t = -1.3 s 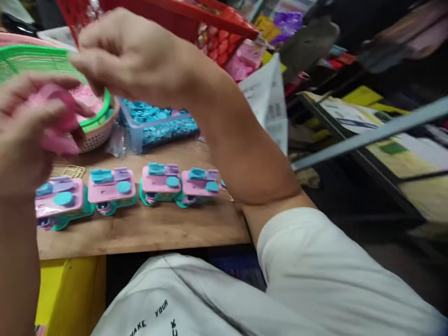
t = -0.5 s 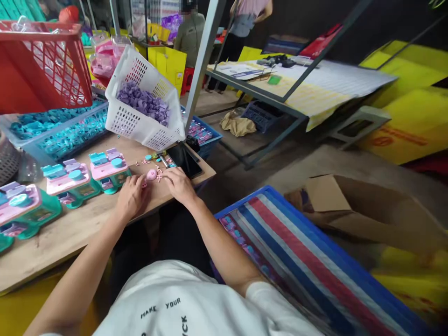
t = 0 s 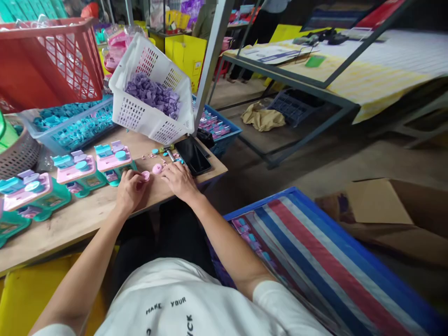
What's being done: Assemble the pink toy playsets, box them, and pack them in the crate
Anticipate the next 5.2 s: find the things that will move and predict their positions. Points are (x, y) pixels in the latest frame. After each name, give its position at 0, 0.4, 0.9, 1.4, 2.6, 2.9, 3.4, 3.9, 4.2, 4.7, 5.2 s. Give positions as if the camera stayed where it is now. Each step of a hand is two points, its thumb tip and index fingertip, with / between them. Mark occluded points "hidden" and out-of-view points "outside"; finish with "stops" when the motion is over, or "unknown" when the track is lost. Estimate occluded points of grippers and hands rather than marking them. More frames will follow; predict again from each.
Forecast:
small pink toy plate: hidden hidden (149, 174) (149, 193) (153, 190) (154, 191) (154, 191) (154, 193) (154, 192) (121, 185) (103, 164)
left hand: (148, 179)/(146, 181) (155, 180)/(152, 181) (151, 174)/(147, 171) (151, 193)/(151, 190) (153, 193)/(153, 194) (153, 194)/(154, 195) (153, 196)/(154, 196) (153, 195)/(155, 197) (153, 197)/(155, 197) (122, 183)/(127, 187) (98, 184)/(102, 165)
right hand: (162, 176)/(161, 177) (156, 174)/(158, 176) (158, 177)/(158, 176) (154, 191)/(154, 192) (157, 193)/(157, 196) (155, 194)/(155, 197) (156, 196)/(155, 200) (155, 197)/(156, 203) (153, 196)/(153, 202) (129, 187)/(125, 187) (104, 171)/(109, 173)

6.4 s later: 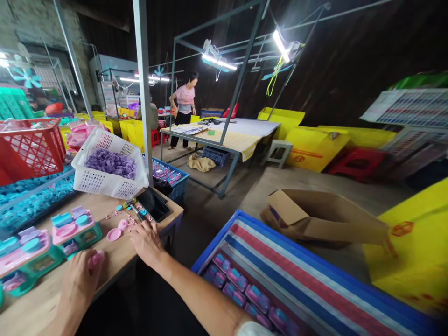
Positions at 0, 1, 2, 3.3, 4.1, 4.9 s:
small pink toy plate: (96, 259) (93, 264) (101, 261) (105, 265) (105, 265) (6, 280)
left hand: (102, 256)/(97, 256) (97, 266)/(101, 252) (96, 263)/(99, 261) (106, 266)/(106, 268) (104, 267)/(105, 268) outside/(3, 285)
right hand: (130, 237)/(128, 234) (133, 237)/(131, 232) (113, 249)/(108, 251) (105, 264)/(107, 267) (104, 267)/(105, 264) (19, 283)/(23, 282)

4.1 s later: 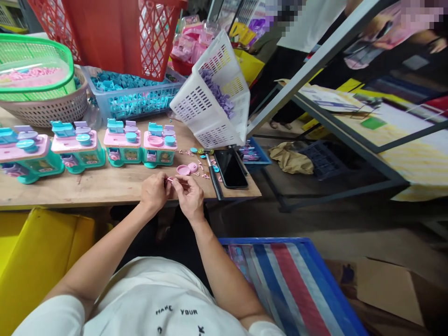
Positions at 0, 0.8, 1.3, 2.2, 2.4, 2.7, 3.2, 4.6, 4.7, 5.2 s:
small pink toy plate: (170, 179) (111, 143) (112, 140) (113, 136) stops
small pink toy plate: (183, 170) (183, 170) hidden hidden (183, 167) (176, 172) (178, 173) (78, 156) (54, 150) (58, 144)
left hand: (166, 180)/(165, 181) (102, 143)/(108, 145) (103, 153)/(112, 144) (186, 167)/(189, 168) (183, 167)/(182, 170) (178, 170)/(177, 172) (179, 171)/(176, 176) (63, 150)/(79, 158) (35, 148)/(50, 148) (57, 164)/(62, 147)
right hand: (172, 181)/(171, 179) (117, 151)/(118, 151) (114, 143)/(115, 148) (197, 171)/(195, 172) (198, 170)/(195, 172) (190, 171)/(186, 174) (185, 170)/(181, 174) (82, 159)/(83, 157) (61, 152)/(66, 153) (68, 154)/(67, 157)

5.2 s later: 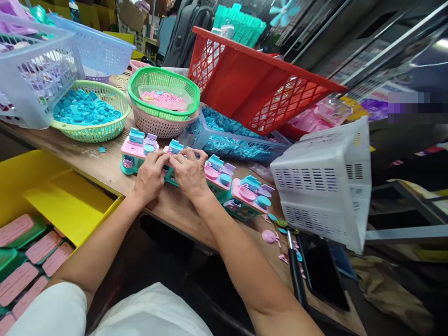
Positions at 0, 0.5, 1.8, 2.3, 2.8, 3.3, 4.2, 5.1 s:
small pink toy plate: (269, 236) (269, 236) (260, 223) (249, 225) (252, 223) (251, 225) (189, 210) (138, 150)
left hand: (161, 165)/(172, 153) (199, 185)/(219, 174) (290, 231)/(271, 217) (263, 228)/(257, 224) (264, 226)/(259, 222) (258, 226)/(261, 228) (205, 208)/(197, 207) (125, 148)/(131, 154)
right hand: (172, 160)/(167, 161) (254, 202)/(246, 192) (278, 230)/(274, 230) (273, 231)/(269, 227) (280, 233)/(269, 231) (274, 232)/(267, 233) (198, 215)/(192, 207) (141, 152)/(137, 158)

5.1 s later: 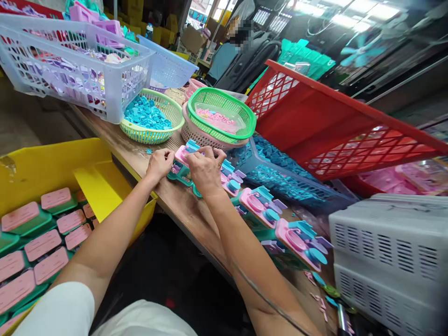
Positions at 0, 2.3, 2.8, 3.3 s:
left hand: (174, 152)/(177, 158) (379, 43)/(371, 36) (326, 98)/(346, 78) (332, 82)/(327, 80)
right hand: (191, 160)/(183, 164) (407, 78)/(432, 65) (321, 119)/(331, 109) (310, 128)/(337, 108)

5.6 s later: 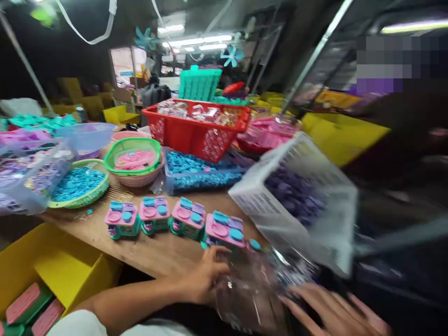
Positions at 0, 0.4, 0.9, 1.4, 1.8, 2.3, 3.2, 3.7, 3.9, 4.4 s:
pink and teal toy kitchen playset: (224, 233) (224, 233) (224, 233) (224, 233) (227, 221) (196, 231) (218, 253) (220, 257) stops
pink and teal toy kitchen playset: (188, 218) (188, 218) (188, 218) (186, 197) stops
small pink toy plate: (219, 230) (219, 230) (219, 230) (219, 230) (226, 221) (203, 233) hidden hidden hidden hidden
small pink toy plate: (183, 214) (183, 214) (183, 214) (182, 192) stops
clear plastic cover: (244, 299) (267, 286) (250, 299) (225, 266) (223, 265) (224, 282) (210, 245) (210, 244) (211, 246) (207, 245)
clear plastic cover: (298, 273) (317, 273) (314, 276) (314, 276) (314, 276) (314, 276) (314, 276) (314, 276) (314, 276) hidden
left hand: (224, 291)/(232, 284) (249, 270)/(260, 271) (240, 280)/(249, 281) (190, 234)/(194, 221) (225, 235)/(213, 200) (195, 255)/(186, 226) (220, 279)/(203, 224) (219, 277)/(205, 228) stops
right hand: (293, 280)/(278, 279) (301, 284)/(300, 269) (239, 319)/(256, 276) (213, 276)/(231, 249) (217, 278)/(224, 248) (226, 325)/(224, 257) (208, 267)/(197, 220) (211, 269)/(196, 224) (211, 271)/(198, 225) (210, 268)/(192, 226)

